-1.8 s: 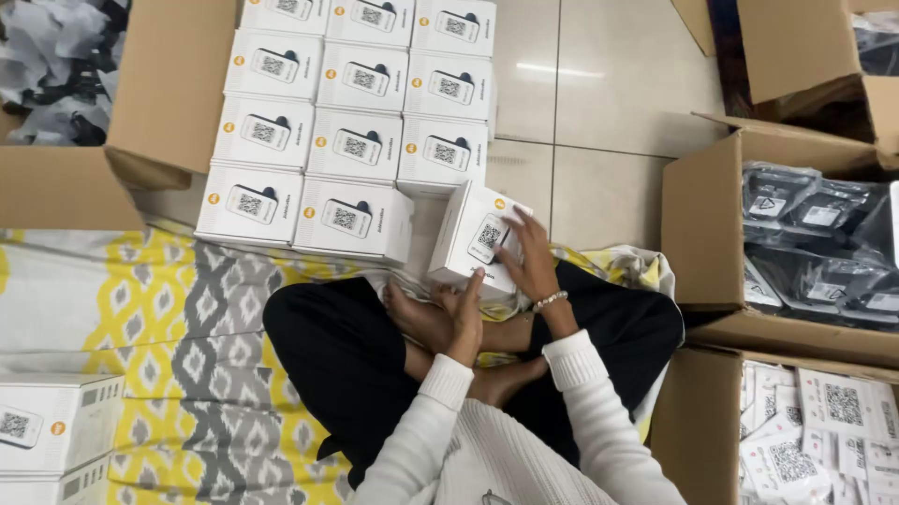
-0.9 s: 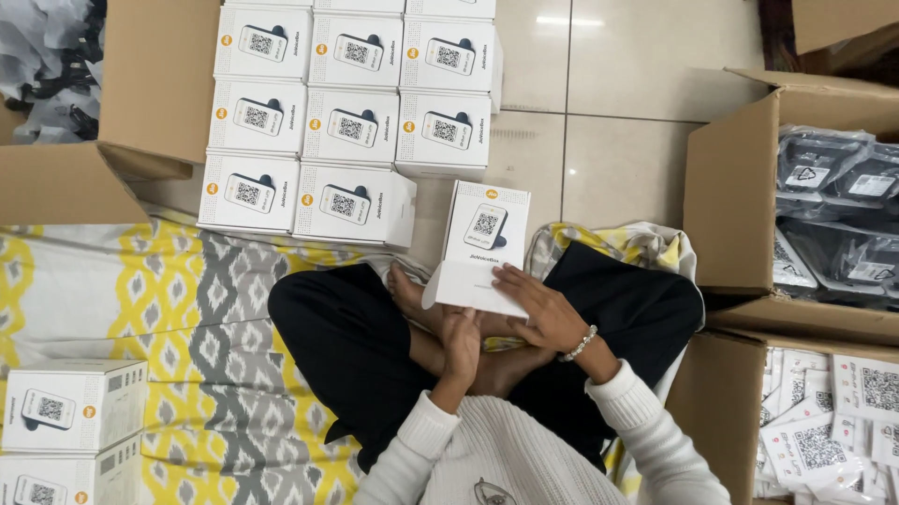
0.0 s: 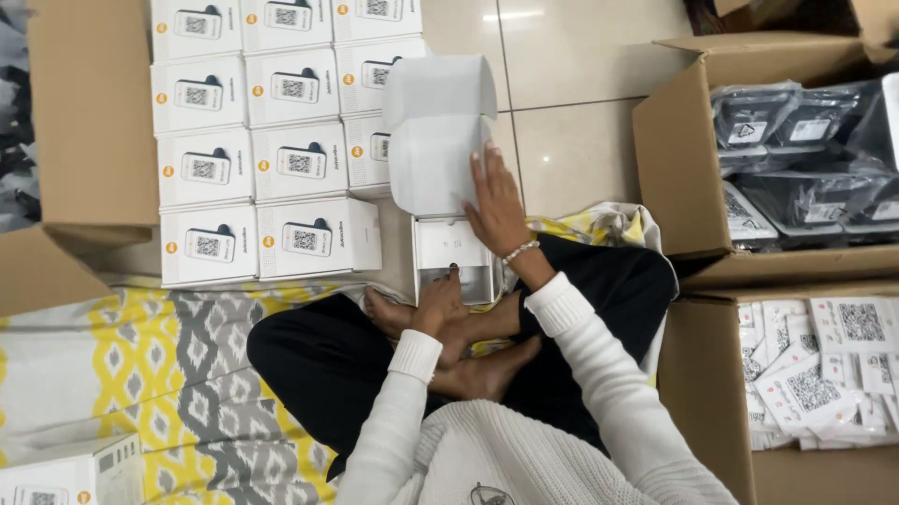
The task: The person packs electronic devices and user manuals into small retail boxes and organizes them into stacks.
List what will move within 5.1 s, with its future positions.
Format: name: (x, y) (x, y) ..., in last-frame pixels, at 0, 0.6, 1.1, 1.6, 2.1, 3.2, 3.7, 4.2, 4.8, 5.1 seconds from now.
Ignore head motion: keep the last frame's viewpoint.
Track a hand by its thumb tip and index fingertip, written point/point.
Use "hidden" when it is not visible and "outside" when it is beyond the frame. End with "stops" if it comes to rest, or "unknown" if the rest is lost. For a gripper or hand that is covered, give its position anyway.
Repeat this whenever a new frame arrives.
white retail box: (454, 255) (453, 248) (455, 261) (459, 265) (459, 264) (459, 264) (455, 261) (451, 259) (433, 251) (445, 255)
plastic-wrapped QR payment device: hidden hidden outside outside (535, 274) (465, 270) (459, 266) (452, 262) (438, 251) (449, 256)
left hand: (457, 305)/(449, 268) (519, 305)/(503, 289) (524, 307)/(507, 278) (527, 309)/(512, 282) (471, 310)/(462, 288) (442, 244)/(442, 255) (442, 244)/(435, 246) (433, 247)/(423, 229) (450, 256)/(457, 239) (527, 286)/(549, 279)
right hand: (464, 196)/(484, 151) (664, 191)/(667, 165) outside outside (557, 229)/(543, 233) (482, 242)/(493, 243) (475, 238)/(489, 231) (465, 235)/(478, 219) (474, 254)/(511, 219) (751, 328)/(745, 306)

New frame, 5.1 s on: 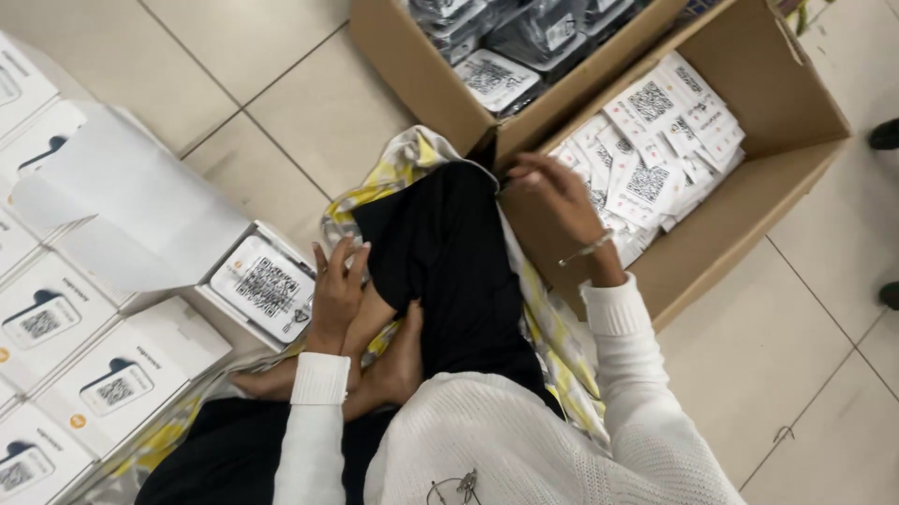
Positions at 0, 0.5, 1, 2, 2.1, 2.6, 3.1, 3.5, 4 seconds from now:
white retail box: (263, 288) (263, 288) (263, 288) (277, 280) (277, 279) (268, 274) (257, 265) (270, 265) (291, 252)
QR code leaflet: (646, 185) (649, 183) (672, 151) (248, 299) (247, 299) (220, 300) (220, 300) (220, 300) hidden
left hand: (350, 266)/(360, 248) (489, 252)/(498, 231) (484, 255)/(491, 237) (278, 310)/(259, 326) (280, 311)/(259, 324) (157, 254)/(154, 266) (170, 260)/(179, 262) (228, 279)/(235, 282) (283, 305)/(248, 306)
right hand: (531, 177)/(519, 159) (627, 193)/(689, 201) (694, 165)/(698, 169) (300, 280)/(282, 231) (301, 281)/(282, 231) (210, 182)/(227, 150) (253, 182)/(268, 172) (286, 232)/(280, 220) (317, 237)/(320, 231)

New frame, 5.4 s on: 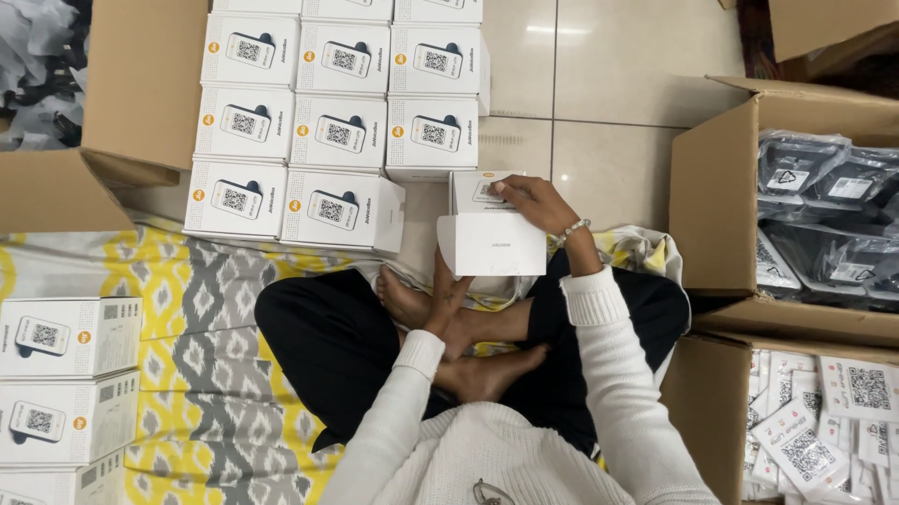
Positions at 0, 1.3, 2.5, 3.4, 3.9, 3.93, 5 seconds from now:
white retail box: (490, 222) (488, 241) (495, 232) (434, 211) stops
white retail box: (59, 337) (59, 337) (59, 337) (59, 337) (59, 337) (59, 337) (145, 309)
left hand: (477, 264)/(449, 233) (463, 265)/(448, 252) (493, 306)/(488, 289) (437, 280)/(418, 233) (340, 285)/(318, 259) (317, 288)/(298, 266) (153, 316)/(112, 313)
right hand: (497, 188)/(496, 188) (512, 254)/(527, 240) (546, 238)/(563, 218) (460, 221)/(483, 188) (355, 269)/(352, 251) (338, 285)/(332, 268) (273, 348)/(258, 323)

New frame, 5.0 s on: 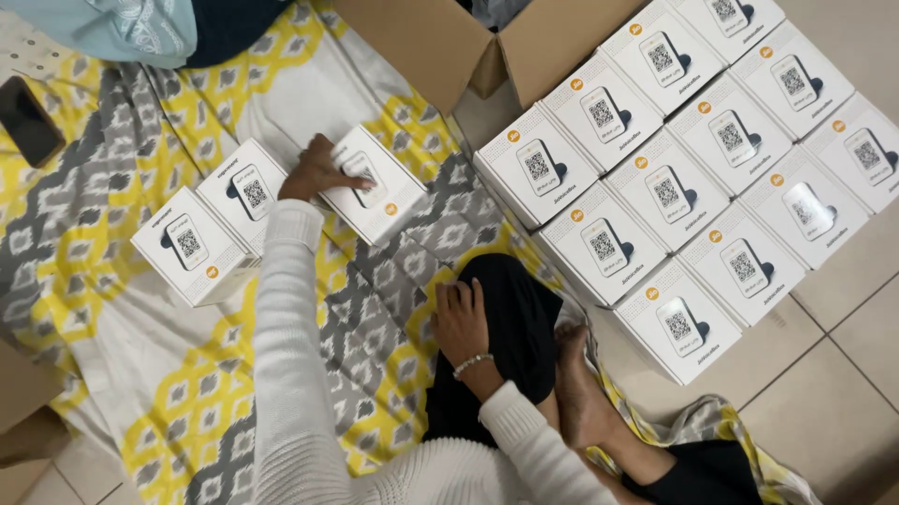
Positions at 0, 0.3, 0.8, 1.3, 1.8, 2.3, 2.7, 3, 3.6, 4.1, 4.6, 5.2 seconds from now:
white retail box: (368, 182) (400, 248) (406, 319) (750, 480) (758, 451) (787, 483) (745, 449) (731, 456) (705, 432) (713, 438) (727, 443) (688, 414)
left hand: (363, 189)/(331, 150) (388, 234)/(377, 216) (357, 322)/(333, 258) (646, 465)/(629, 397) (701, 472)/(663, 433) outside/(719, 502) (682, 451)/(671, 424) (666, 452)/(645, 439) (654, 464)/(665, 437) (673, 470)/(689, 443) (693, 478)/(715, 457) (657, 449)/(683, 429)
right hand: (433, 313)/(443, 284) (396, 323)/(447, 272) (433, 344)/(470, 293) outside (733, 489)/(766, 469) outside outside (848, 484)/outside (709, 460)/(721, 440) (722, 469)/(732, 452) outside outside

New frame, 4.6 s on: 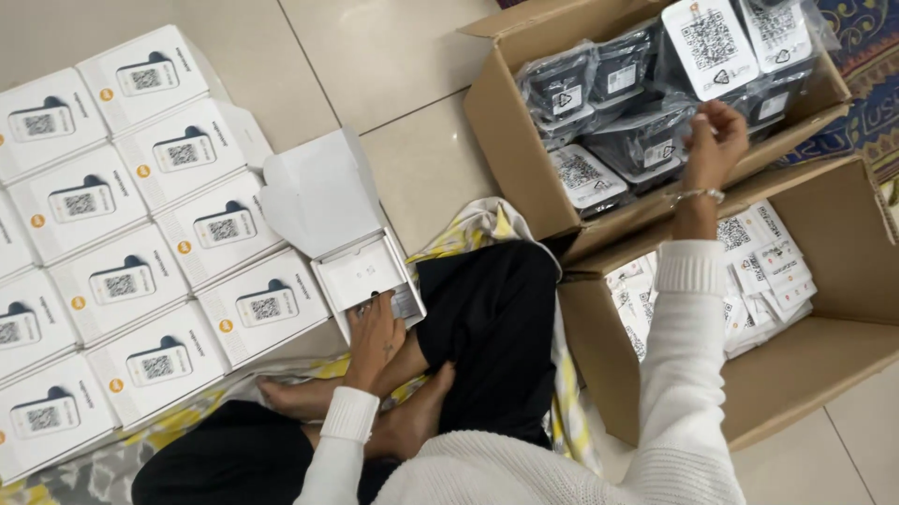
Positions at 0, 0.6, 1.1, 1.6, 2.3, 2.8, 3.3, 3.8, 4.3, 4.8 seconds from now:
white retail box: (368, 285) (364, 289) (370, 285) (383, 279) (386, 267) (386, 268) (386, 270) (368, 258) (375, 269) (375, 269)
plastic-wrapped QR payment device: hidden outside outside (495, 163) (396, 272) (375, 280) (374, 275) stops
QR code leaflet: (711, 322) (711, 322) (711, 322) (711, 322) (711, 322) (711, 322) (711, 322) (711, 322) (707, 298) (780, 302)
left hand: (399, 320)/(391, 290) (394, 322)/(389, 287) (398, 318)/(390, 287) (408, 309)/(402, 294) (367, 358)/(365, 349) (374, 319)/(358, 304) (378, 322)/(359, 296) (389, 324)/(374, 304) (516, 343)/(552, 325) (512, 340)/(544, 322)
right hand: (699, 112)/(709, 105) outside outside/(825, 2) (544, 88)/(499, 95) (390, 224)/(400, 236) (380, 283)/(385, 247) (369, 286)/(369, 241) (500, 271)/(491, 250) (692, 302)/(748, 323) (802, 298)/(823, 319)

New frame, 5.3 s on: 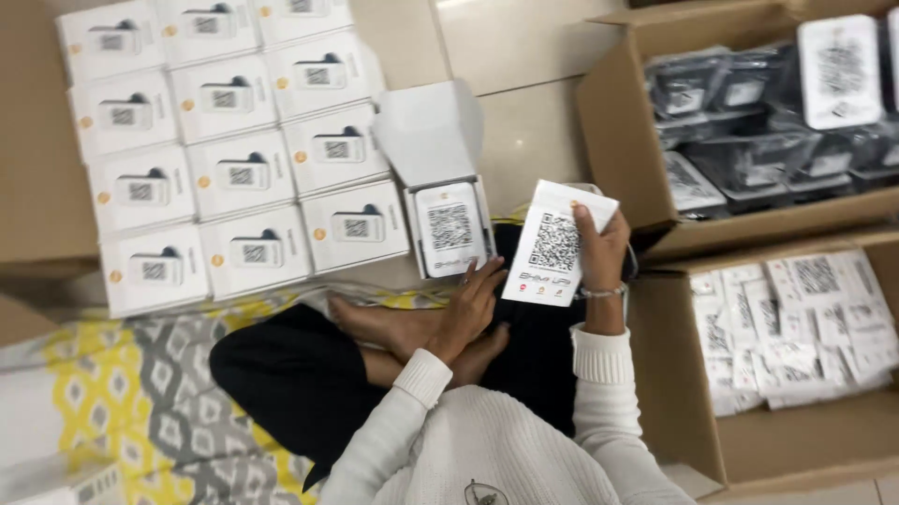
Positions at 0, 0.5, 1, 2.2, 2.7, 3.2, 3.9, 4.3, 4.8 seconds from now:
QR code leaflet: (558, 244) (418, 231) (405, 224) (393, 250) (393, 250) (393, 250) hidden hidden hidden
left hand: (492, 298)/(505, 275) (437, 276)/(428, 244) (432, 260)/(424, 235) (417, 250)/(385, 212) (419, 247)/(401, 214) (418, 244)/(401, 216) (420, 261)/(396, 223) (422, 283)/(399, 249) (431, 258)/(405, 245)
right hand: (578, 208)/(581, 199) (431, 198)/(454, 156) (474, 131)/(492, 116) (478, 223)/(483, 214) (476, 194)/(489, 201) (480, 222)/(484, 216) (477, 239)/(485, 218) (484, 257)/(484, 240) (482, 242)/(486, 224)

